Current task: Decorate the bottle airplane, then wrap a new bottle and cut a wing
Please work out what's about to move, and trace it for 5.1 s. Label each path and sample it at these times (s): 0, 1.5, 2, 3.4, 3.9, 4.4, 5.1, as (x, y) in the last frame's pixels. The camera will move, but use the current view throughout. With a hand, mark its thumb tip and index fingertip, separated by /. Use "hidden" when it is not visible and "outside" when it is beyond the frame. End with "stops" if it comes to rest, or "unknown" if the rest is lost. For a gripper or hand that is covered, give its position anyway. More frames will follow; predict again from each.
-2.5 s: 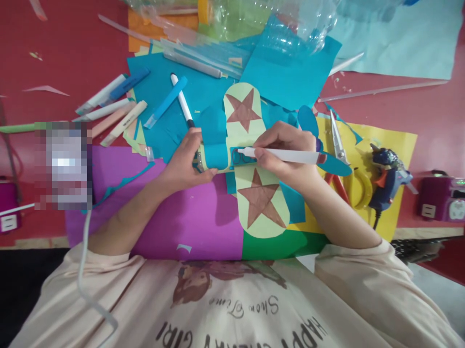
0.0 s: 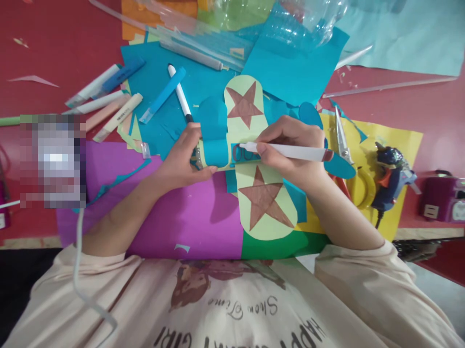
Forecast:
right hand: (251, 146)/(256, 152) (251, 152)/(260, 163) (253, 146)/(260, 156) (255, 152)/(262, 163) (256, 150)/(265, 162) (252, 145)/(264, 156) (257, 142)/(264, 156)

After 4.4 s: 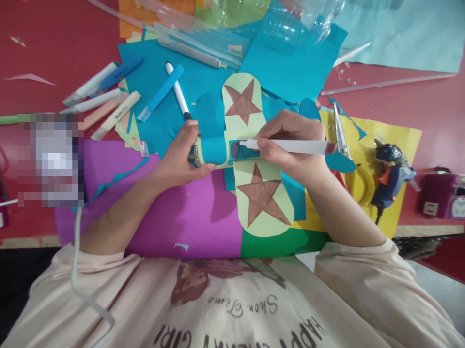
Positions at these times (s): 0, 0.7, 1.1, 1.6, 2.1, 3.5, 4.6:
white marker with brown tip: (288, 146) (289, 146) (289, 150) (303, 135) (297, 141) (291, 150) (294, 143)
left hand: (214, 166)/(209, 136) (214, 167)/(208, 134) (214, 167)/(207, 138) (215, 166)/(207, 140) (212, 162)/(201, 143) stops
right hand: (250, 141)/(262, 153) (255, 139)/(262, 153) (255, 144)/(266, 159) (273, 128)/(268, 135) (258, 132)/(263, 141) (254, 147)/(268, 159) (258, 134)/(266, 149)

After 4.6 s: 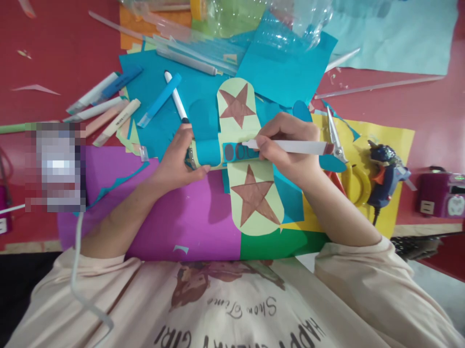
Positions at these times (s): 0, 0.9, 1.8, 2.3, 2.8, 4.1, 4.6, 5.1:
right hand: (253, 138)/(262, 152) (251, 148)/(262, 159) (253, 139)/(261, 151) (255, 143)/(265, 157) (251, 147)/(265, 159) (258, 139)/(265, 155) (253, 143)/(264, 157) (253, 141)/(254, 154)

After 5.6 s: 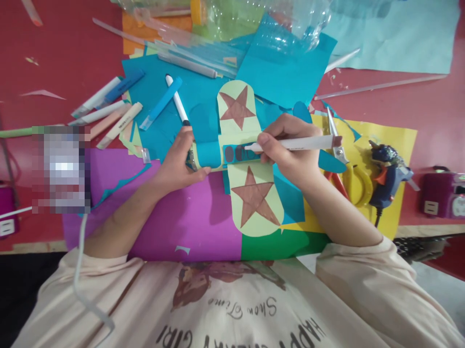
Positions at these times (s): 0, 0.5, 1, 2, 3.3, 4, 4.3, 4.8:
right hand: (258, 135)/(266, 152) (252, 138)/(267, 156) (250, 146)/(268, 161) (253, 139)/(268, 156) (259, 130)/(265, 146) (249, 137)/(265, 153) (248, 138)/(267, 151) (254, 131)/(268, 151)

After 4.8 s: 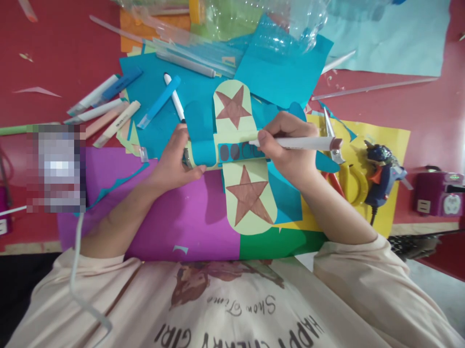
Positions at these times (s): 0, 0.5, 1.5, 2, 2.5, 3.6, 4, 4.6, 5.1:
white marker with brown tip: (294, 143) (291, 148) (291, 148) (290, 148) (290, 147) (293, 145) (292, 147) (294, 144) (311, 139)
right hand: (252, 131)/(266, 150) (248, 138)/(264, 154) (248, 141)/(267, 157) (249, 145)/(265, 158) (251, 145)/(267, 158) (252, 138)/(268, 154) (251, 143)/(269, 158) (252, 134)/(266, 152) (282, 122)/(269, 135)

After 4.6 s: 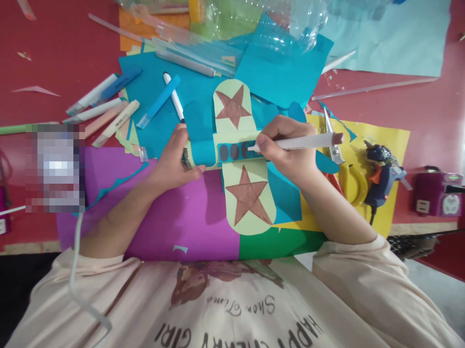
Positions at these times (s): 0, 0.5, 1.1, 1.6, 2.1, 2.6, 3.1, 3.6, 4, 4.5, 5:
white marker with brown tip: (294, 144) (311, 139) (292, 145) (295, 142) (294, 144) (293, 145) (294, 143) (296, 142) (295, 141) (296, 145) (297, 144)
left hand: (205, 165)/(201, 140) (204, 163)/(200, 137) (203, 165)/(197, 137) (205, 165)/(200, 138) (205, 165)/(199, 137) (204, 165)/(199, 136) (204, 165)/(197, 133) (203, 166)/(196, 131) (204, 166)/(198, 135) (202, 165)/(197, 134) (205, 165)/(196, 130)
right hand: (252, 134)/(266, 152) (281, 122)/(269, 135) (255, 133)/(259, 144) (255, 134)/(264, 149) (252, 137)/(266, 151) (252, 138)/(268, 153) (252, 137)/(269, 152) (259, 130)/(267, 148) (259, 129)/(261, 143) (255, 137)/(268, 152) (254, 136)/(271, 152)

